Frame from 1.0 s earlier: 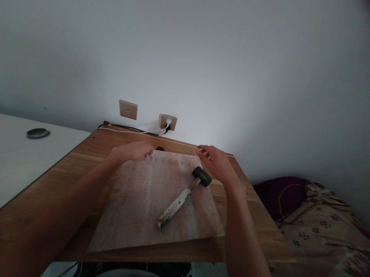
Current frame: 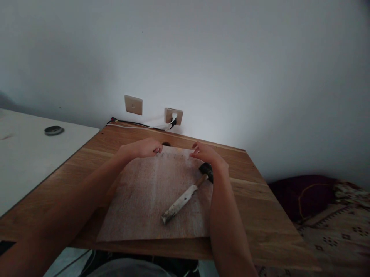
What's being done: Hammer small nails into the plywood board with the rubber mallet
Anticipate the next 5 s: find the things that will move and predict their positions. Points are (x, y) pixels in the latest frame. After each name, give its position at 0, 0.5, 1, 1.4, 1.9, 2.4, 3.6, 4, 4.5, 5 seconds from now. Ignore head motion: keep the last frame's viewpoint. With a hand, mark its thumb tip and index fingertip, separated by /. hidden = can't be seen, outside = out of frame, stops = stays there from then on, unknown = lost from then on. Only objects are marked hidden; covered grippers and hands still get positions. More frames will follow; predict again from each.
left hand: (153, 154)/(156, 157) (156, 154)/(155, 157) (159, 153)/(157, 156) (161, 150)/(159, 153) (162, 151)/(159, 153) (158, 151)/(158, 155) (178, 141)/(170, 149) (172, 149)/(163, 153) (157, 125)/(148, 132) (167, 150)/(161, 154)
right hand: (191, 155)/(191, 149) (191, 156)/(191, 147) (192, 156)/(191, 146) (193, 158)/(190, 148) (197, 155)/(191, 148) (192, 158)/(186, 151) (171, 147)/(168, 140) (180, 148)/(180, 146) (182, 153)/(181, 153) (198, 127)/(199, 130)

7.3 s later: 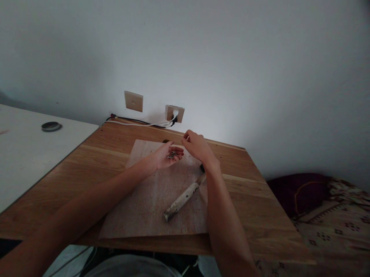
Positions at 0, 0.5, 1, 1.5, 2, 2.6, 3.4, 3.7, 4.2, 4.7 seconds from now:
bunch of small nails: (173, 155) (174, 153) (166, 140) (174, 154) (172, 153) (172, 158) (172, 165) (171, 166) (173, 167) (174, 168)
left hand: (175, 143)/(180, 148) (181, 142)/(178, 149) (174, 133)/(173, 133) (181, 143)/(175, 147) (179, 144)/(173, 146) (177, 170)/(174, 170) (168, 170)/(172, 172) (167, 169)/(172, 173) (168, 169)/(171, 174) (169, 171)/(171, 176)
right hand: (184, 139)/(182, 140) (180, 139)/(175, 135) (195, 122)/(195, 119) (198, 122)/(198, 118) (197, 123)/(196, 119) (195, 124)/(194, 119) (193, 124)/(193, 121) stops

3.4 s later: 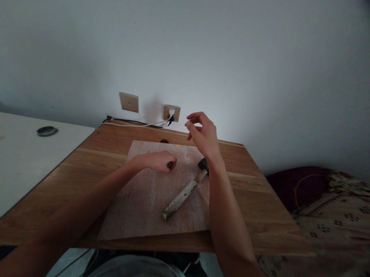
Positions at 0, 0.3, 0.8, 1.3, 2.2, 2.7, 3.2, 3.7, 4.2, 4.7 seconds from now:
bunch of small nails: (169, 165) (169, 166) (170, 166) (171, 168) (171, 168) (173, 168) (173, 169) (173, 170) (170, 172) (169, 173)
left hand: (166, 170)/(170, 172) (165, 169)/(170, 173) (166, 169)/(169, 173) (167, 171)/(169, 175) (168, 170)/(169, 174) (170, 170)/(171, 175) (171, 169)/(172, 174) (170, 168)/(174, 173) (171, 167)/(174, 172) (166, 158)/(173, 161)

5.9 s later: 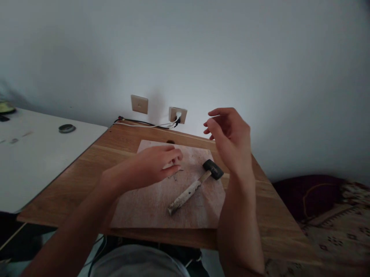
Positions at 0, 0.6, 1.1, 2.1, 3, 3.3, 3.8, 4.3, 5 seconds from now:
rubber mallet with white handle: (196, 185) (196, 185) (196, 185) (196, 185) (196, 185) (196, 185) (196, 185) (196, 196) (207, 202)
plywood board: (172, 182) (172, 182) (172, 182) (110, 175) (144, 179) (173, 189) stops
left hand: (179, 167)/(179, 167) (130, 211)/(130, 188) (122, 197)/(126, 183) (58, 166)/(55, 167) (96, 185)/(94, 179) (125, 190)/(125, 187) (155, 184)/(159, 182) (175, 190)/(174, 189) (176, 170)/(175, 172)
right hand: (211, 121)/(209, 116) (217, 203)/(220, 191) (218, 204)/(220, 193) (158, 205)/(158, 190) (192, 200)/(191, 193) (226, 210)/(223, 206) (214, 201)/(211, 191) (199, 191)/(196, 189) (211, 189)/(204, 196)

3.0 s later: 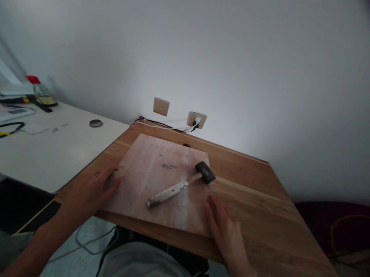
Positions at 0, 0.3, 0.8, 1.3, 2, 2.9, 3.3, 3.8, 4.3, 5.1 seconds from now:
rubber mallet with white handle: (183, 185) (183, 185) (183, 185) (212, 204) (224, 212) (252, 216) (247, 198) (242, 198) stops
plywood board: (162, 178) (189, 193) (188, 190) stops
single small nail: hidden hidden hidden hidden (196, 173) (219, 166) (219, 163) (220, 167) (223, 164) (224, 163)
left hand: (119, 178)/(116, 172) (144, 186)/(142, 184) (172, 185)/(175, 183) (191, 194)/(189, 193) (193, 174)/(192, 176) (217, 168)/(220, 167) (220, 168)/(219, 167) (220, 171)/(223, 170) (225, 165)/(222, 164) (225, 165)/(224, 164)
right hand: (208, 207)/(206, 200) (244, 224)/(240, 219) (232, 212)/(228, 201) (216, 199)/(212, 197) (230, 199)/(220, 205) (242, 192)/(239, 191) (236, 175)/(238, 176) (234, 175)/(236, 174) (234, 176)/(234, 175) (232, 177)/(233, 175)

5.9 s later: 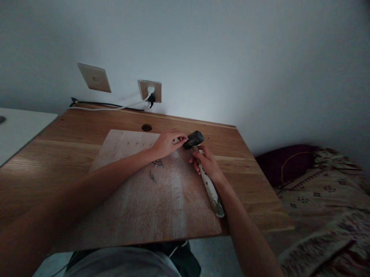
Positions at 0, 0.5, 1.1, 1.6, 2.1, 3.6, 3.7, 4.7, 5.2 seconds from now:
left hand: (186, 140)/(187, 141) (186, 141)/(187, 142) (184, 142)/(187, 143) (184, 143)/(187, 144) (182, 144)/(184, 144) (181, 147)/(186, 147) stops

